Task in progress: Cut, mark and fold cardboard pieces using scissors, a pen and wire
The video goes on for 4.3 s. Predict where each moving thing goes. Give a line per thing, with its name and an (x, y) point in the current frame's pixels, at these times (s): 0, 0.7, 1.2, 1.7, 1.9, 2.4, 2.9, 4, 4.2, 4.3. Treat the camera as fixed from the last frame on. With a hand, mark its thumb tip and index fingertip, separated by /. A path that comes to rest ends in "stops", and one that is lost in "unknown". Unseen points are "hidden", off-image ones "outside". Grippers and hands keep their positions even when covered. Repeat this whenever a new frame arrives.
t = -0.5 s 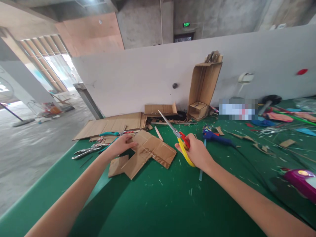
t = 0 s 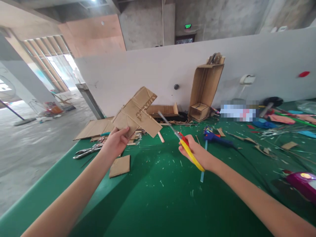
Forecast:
scissors with yellow and red handles: (184, 144) (180, 148) (181, 148) (181, 147) (180, 147) (180, 147) (180, 148) stops
notched cardboard piece with printed lettering: (137, 113) (143, 113) (150, 115) (149, 114) (148, 113) (151, 114) stops
left hand: (128, 127)/(125, 122) (141, 133)/(138, 130) (148, 136)/(144, 131) (146, 136)/(143, 132) (146, 135)/(142, 131) (147, 137)/(143, 131) (146, 137)/(143, 131) (140, 134)/(141, 131) stops
right hand: (178, 147)/(182, 144) (176, 155)/(182, 151) (177, 155)/(181, 152) (177, 155)/(181, 152) (177, 155)/(181, 152) (177, 155)/(182, 153) (176, 156)/(185, 156) (176, 157)/(182, 156) stops

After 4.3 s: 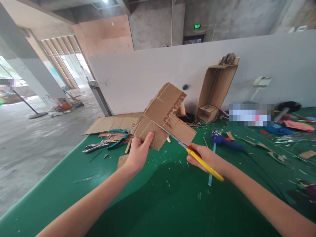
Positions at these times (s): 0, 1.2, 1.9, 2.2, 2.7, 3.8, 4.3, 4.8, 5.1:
notched cardboard piece with printed lettering: (163, 114) (166, 111) (169, 113) (173, 112) (171, 114) (171, 113) (173, 115) (172, 114) (171, 117)
right hand: (185, 158)/(190, 157) (184, 157)/(196, 158) (186, 161)/(194, 160) (186, 157)/(201, 160) (187, 159)/(200, 160) (186, 161)/(199, 165) stops

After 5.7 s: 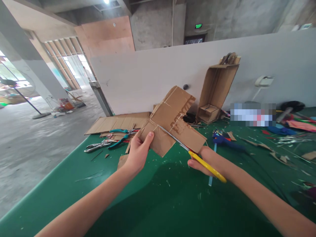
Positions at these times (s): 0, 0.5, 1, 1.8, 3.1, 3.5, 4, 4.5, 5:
notched cardboard piece with printed lettering: (171, 117) (173, 116) (173, 118) (175, 118) (175, 119) (175, 119) (178, 118) (181, 119) (180, 120)
left hand: (152, 133)/(153, 128) (154, 134)/(154, 128) (155, 134)/(155, 128) (154, 135)/(155, 128) (155, 135)/(157, 131) (155, 135)/(157, 130) (156, 136)/(156, 125) (159, 138)/(158, 128) (159, 138)/(159, 130)
right hand: (186, 162)/(197, 164) (185, 162)/(194, 163) (190, 168)/(189, 159) (185, 163)/(187, 160) (185, 162)/(188, 157) (185, 163)/(190, 159) (189, 166)/(185, 158) (187, 165)/(183, 157) (185, 162)/(187, 156)

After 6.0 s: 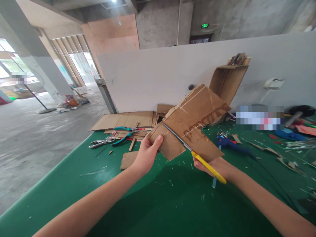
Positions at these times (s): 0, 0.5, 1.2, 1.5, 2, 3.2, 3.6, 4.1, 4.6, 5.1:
scissors with yellow and red handles: (195, 155) (196, 153) (200, 152) (199, 155) (195, 163) (197, 149) stops
notched cardboard piece with printed lettering: (190, 120) (182, 120) (180, 127) (174, 143) (179, 145) (159, 123) stops
left hand: (162, 136)/(164, 131) (160, 133)/(161, 131) (161, 140)/(158, 128) (161, 152)/(163, 143) (171, 150)/(169, 148) (156, 129)/(155, 130) (157, 130)/(156, 132) (157, 130)/(157, 131) stops
right hand: (192, 164)/(191, 163) (195, 163)/(196, 167) (197, 158)/(196, 161) (195, 162)/(200, 166) (193, 176)/(199, 170) (194, 157)/(194, 159) (194, 157)/(194, 158) stops

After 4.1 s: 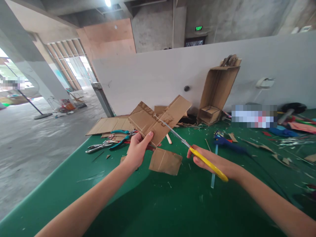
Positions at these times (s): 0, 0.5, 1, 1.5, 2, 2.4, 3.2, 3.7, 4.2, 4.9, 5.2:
notched cardboard piece with printed lettering: (156, 126) (156, 126) (155, 125) (155, 125) (154, 124) (154, 126) (156, 130) (157, 130) stops
left hand: (153, 133)/(154, 134) (153, 135)/(155, 136) (154, 134)/(155, 135) (154, 133)/(155, 136) (154, 133)/(154, 138) (155, 135)/(158, 139) (158, 137)/(157, 143) (160, 138)/(160, 142) (160, 139)/(159, 145) (159, 139)/(161, 143) (159, 139)/(162, 142)
right hand: (190, 160)/(189, 160) (193, 158)/(189, 160) (192, 159)/(189, 158) (189, 157)/(190, 159) (187, 157)/(190, 158) (188, 157)/(193, 156) (189, 161)/(191, 158) (187, 158)/(192, 160) (187, 158)/(193, 160) (186, 158)/(195, 160) (187, 158)/(195, 161)

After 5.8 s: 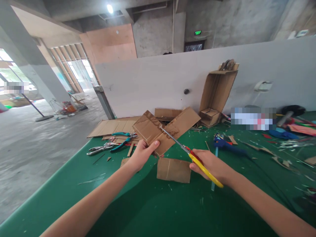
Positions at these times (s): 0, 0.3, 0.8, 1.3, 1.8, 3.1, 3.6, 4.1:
notched cardboard piece with printed lettering: (159, 134) (160, 136) (159, 135) (158, 134) (152, 130) (150, 136) stops
left hand: (160, 142)/(161, 144) (162, 143)/(164, 144) (159, 141)/(161, 144) (159, 142)/(161, 145) (150, 132)/(150, 132) (144, 130)/(147, 122) (145, 130)/(147, 123) (146, 130)/(148, 126)

